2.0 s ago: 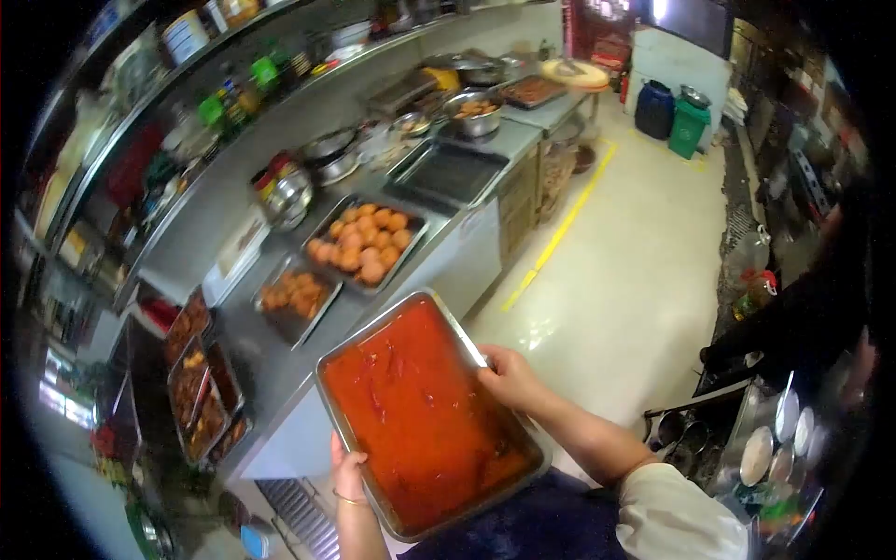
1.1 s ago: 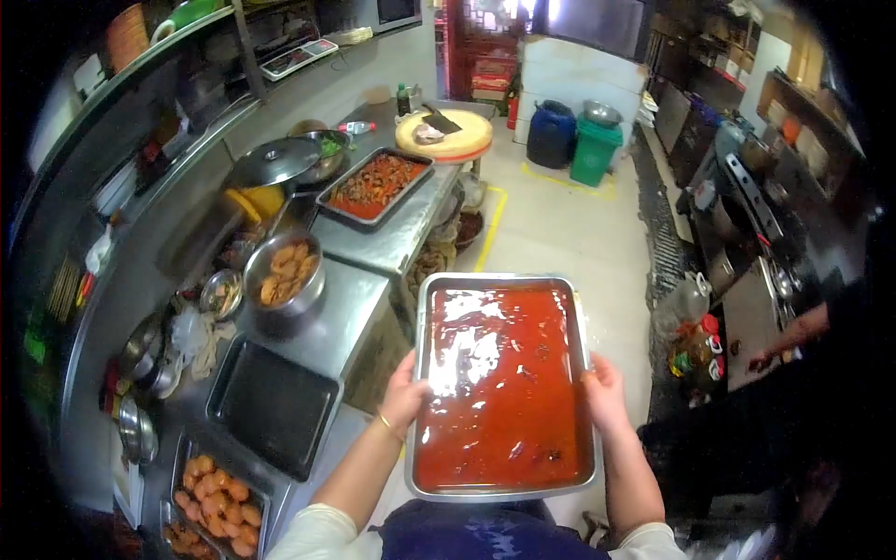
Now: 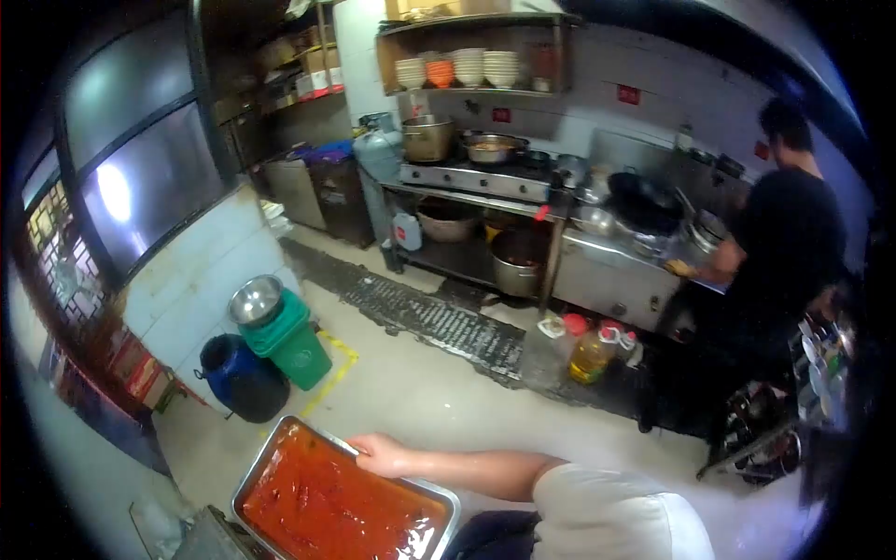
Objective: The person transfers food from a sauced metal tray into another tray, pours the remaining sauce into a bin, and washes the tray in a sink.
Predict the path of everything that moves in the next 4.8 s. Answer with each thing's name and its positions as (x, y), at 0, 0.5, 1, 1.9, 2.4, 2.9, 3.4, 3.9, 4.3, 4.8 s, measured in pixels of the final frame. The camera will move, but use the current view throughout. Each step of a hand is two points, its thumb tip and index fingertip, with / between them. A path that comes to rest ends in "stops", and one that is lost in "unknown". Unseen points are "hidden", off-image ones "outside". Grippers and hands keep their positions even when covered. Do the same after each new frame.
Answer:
rectangular steel tray: (343, 507) (243, 394) (202, 360) (210, 353) (201, 335) (216, 352) (192, 353) (252, 409) (444, 401) (527, 435)
left hand: outside/(281, 549) (223, 436)/(211, 425) (188, 389)/(178, 385) (187, 357)/(187, 360) (173, 317)/(178, 325) (187, 344)/(187, 362) (204, 369)/(200, 372) (291, 394)/(292, 409) (446, 352)/(461, 360) (513, 391)/(523, 398)
right hand: (359, 457)/(344, 442) (257, 352)/(249, 348) (218, 330)/(215, 327) (227, 341)/(228, 343) (224, 337)/(228, 343) (237, 345)/(241, 349) (197, 328)/(199, 327) (230, 403)/(226, 410) (273, 441)/(273, 450) (472, 445)/(491, 447)

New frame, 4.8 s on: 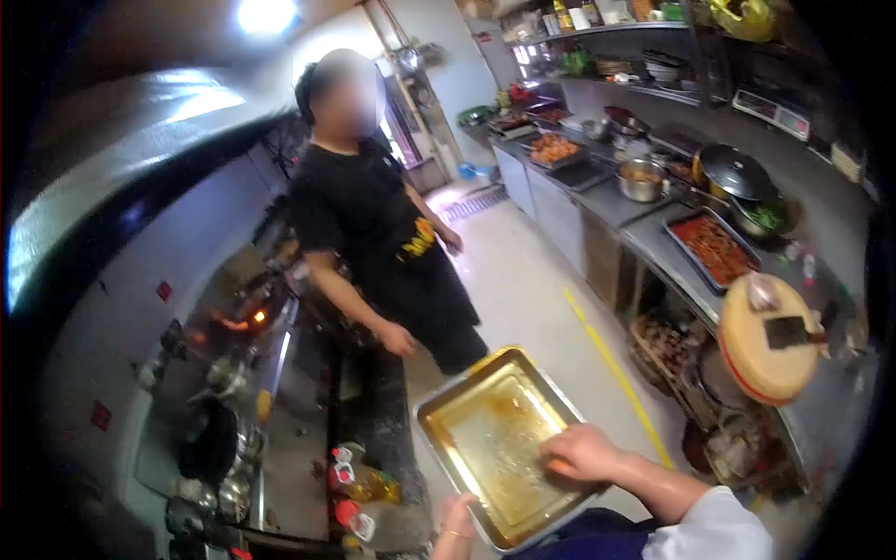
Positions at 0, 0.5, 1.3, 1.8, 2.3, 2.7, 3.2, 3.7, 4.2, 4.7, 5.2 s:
rectangular steel tray: (507, 445) (560, 367) (556, 306) (582, 241) (559, 198) (563, 185) (582, 179) (590, 180) (593, 172) stops
steel bowl of braised meat: (640, 179) (640, 179) (640, 179) (640, 179) (640, 179) (640, 175) (641, 180) (641, 177) (630, 175) (623, 172) (622, 171)
left hand: (474, 495)/(473, 485) (517, 406)/(516, 391) (479, 307)/(489, 301) (527, 237)/(529, 236) (536, 214)/(540, 215) (537, 191)/(538, 193) (547, 179)/(552, 183) (558, 185)/(562, 189) (549, 178)/(552, 182) (551, 167)/(550, 168) (559, 175)/(559, 179)
right hand: (556, 463)/(544, 450) (612, 353)/(618, 351) (581, 301)/(579, 311) (615, 231)/(612, 240) (598, 192)/(596, 203) (637, 185)/(633, 192) (629, 193)/(630, 199) (633, 189)/(633, 197) (614, 189)/(613, 197) (608, 187)/(609, 192) (608, 185)/(610, 191)

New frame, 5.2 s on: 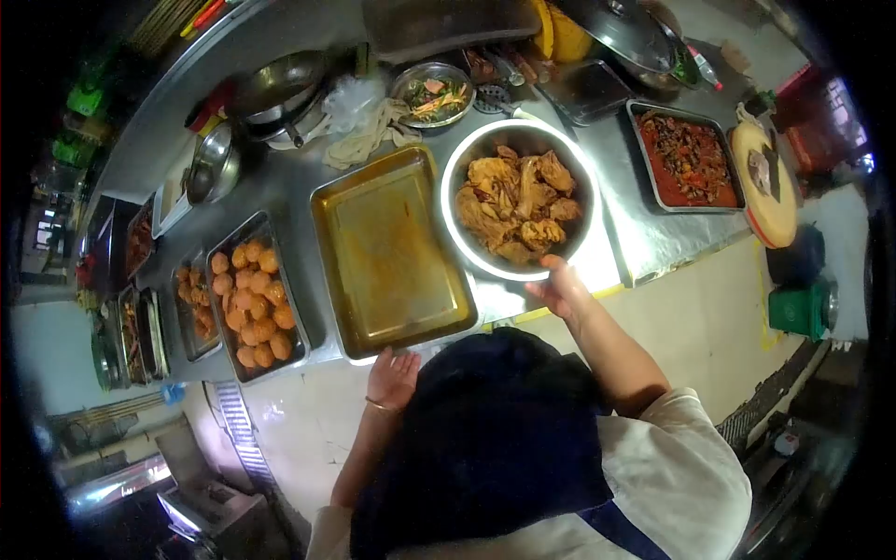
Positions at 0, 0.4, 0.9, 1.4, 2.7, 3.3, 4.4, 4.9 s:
rectangular steel tray: (392, 252) (388, 257) (386, 269) (371, 302) (389, 307) (361, 316) (354, 279) (260, 304)
steel bowl of braised meat: (519, 200) (516, 201) (514, 197) (498, 183) (497, 180) (490, 182) (490, 182) hidden
left hand: (387, 347)/(397, 349) (403, 335)/(415, 325) (405, 348)/(405, 343) (364, 390)/(367, 388) (410, 387)/(403, 373) (368, 408)/(365, 397) (352, 472)/(354, 462) (294, 458)/(293, 445)
right hand: (543, 258)/(536, 257) (547, 255)/(536, 257) (545, 245)/(536, 248) (531, 228)/(523, 237) (530, 225)/(512, 232) (459, 312)/(447, 310) (404, 313)/(402, 303) (290, 368)/(292, 355)

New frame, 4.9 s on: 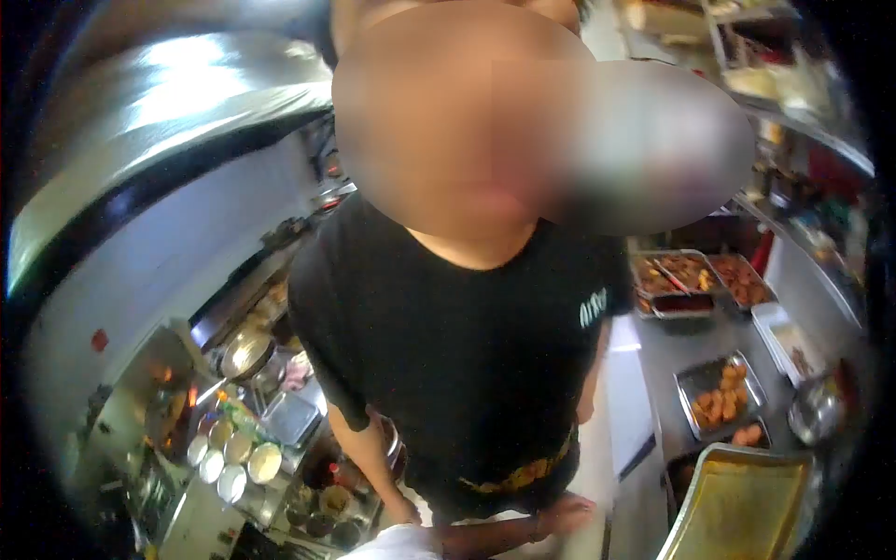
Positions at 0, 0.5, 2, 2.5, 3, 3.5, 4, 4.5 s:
rectangular steel tray: (739, 511) (675, 386) (554, 216) (579, 179) (649, 188) (675, 220) (684, 230) (683, 228)
left hand: (584, 506)/(591, 502) (600, 448)/(598, 436) (533, 218)/(536, 221) (560, 180)/(562, 184) (636, 181)/(637, 182) (672, 202)/(665, 200) (673, 217)/(669, 219) (679, 187)/(682, 185)
right hand: outside/(710, 559) (676, 441)/(666, 443) (587, 216)/(587, 215) (633, 215)/(635, 215) (695, 228)/(696, 230) (691, 178)/(691, 174) (681, 173)/(683, 171) (690, 183)/(688, 180)

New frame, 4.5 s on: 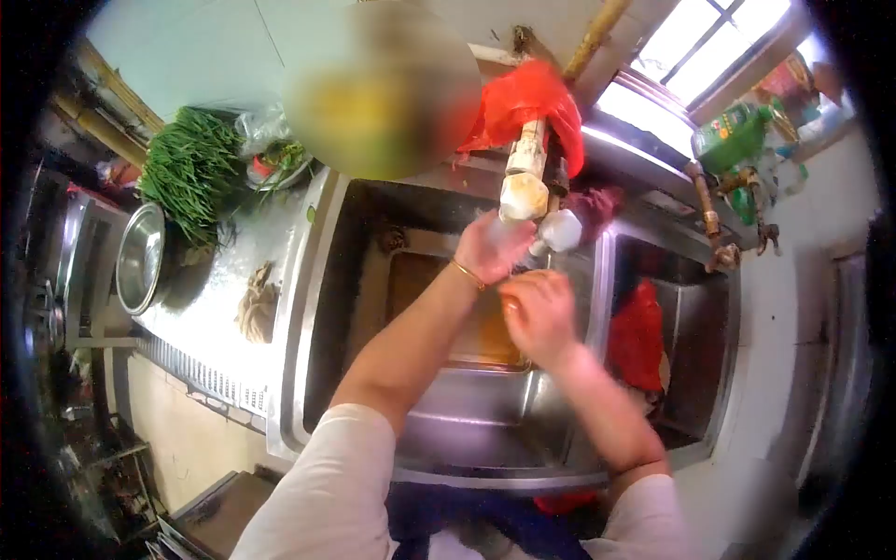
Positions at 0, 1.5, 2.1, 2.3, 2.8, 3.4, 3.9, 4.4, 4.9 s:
rectangular steel tray: (459, 314) (459, 314) (459, 314) (459, 314) (462, 315) (487, 297) (518, 292) (524, 289) (544, 284)
beige dishcloth: (259, 305) (427, 141) (440, 172) (491, 279) (476, 288) (462, 301) (447, 314) (505, 329) (445, 271)
left hand: (493, 208)/(520, 207) (375, 51)/(376, 40) (392, 59)/(378, 16) (371, 243)/(356, 209) (392, 326)/(386, 324) (431, 277)/(429, 267) (476, 271)/(471, 244) (484, 259)/(485, 239) (506, 230)/(517, 245)
right hand: (515, 299)/(509, 285) (443, 128)/(443, 114) (452, 158)/(454, 141) (493, 252)/(494, 249) (472, 298)/(471, 284) (431, 288)/(429, 282) (483, 304)/(474, 294) (501, 345)/(499, 339) (486, 290)/(509, 258)

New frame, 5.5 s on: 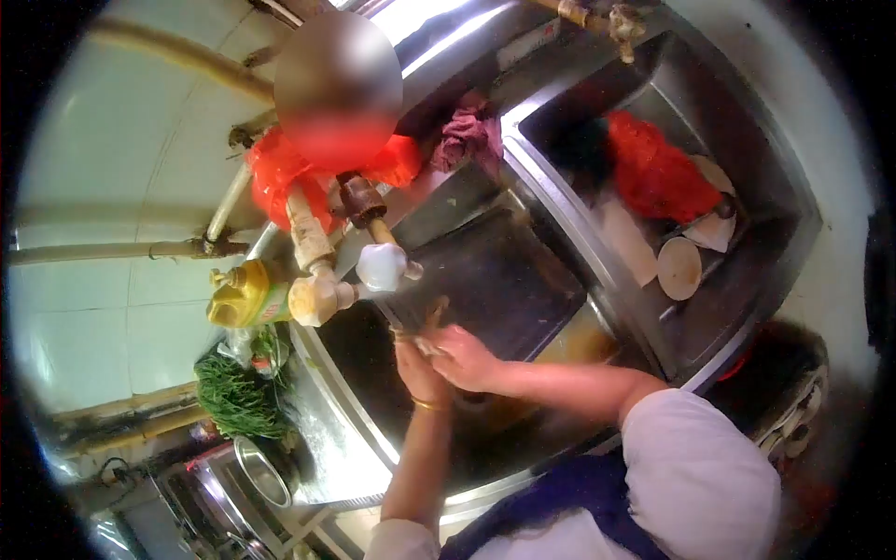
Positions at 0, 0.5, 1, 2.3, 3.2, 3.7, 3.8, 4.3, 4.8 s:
rectangular steel tray: (483, 291) (469, 301) (460, 310) (460, 327) (412, 361) (525, 279) (543, 256) (508, 265) (443, 360)
beige dishcloth: (434, 322) (498, 215) (521, 317) (521, 246) (532, 289) (588, 370) (582, 371) (548, 373) (539, 408)
left hand: (398, 338)/(408, 315) (446, 358)/(413, 329) (435, 344)/(401, 314) (434, 359)/(432, 355) (389, 438)/(378, 426) (465, 367)/(474, 359) (451, 335)/(465, 325) (438, 350)/(444, 346) (376, 492)/(327, 454)
right hand: (423, 356)/(414, 341) (502, 227)/(496, 208) (522, 328)/(523, 329) (503, 265)/(508, 252) (553, 309)/(549, 288) (576, 346)/(576, 333) (592, 351)/(595, 335) (548, 348)/(540, 344) (520, 370)/(509, 377)

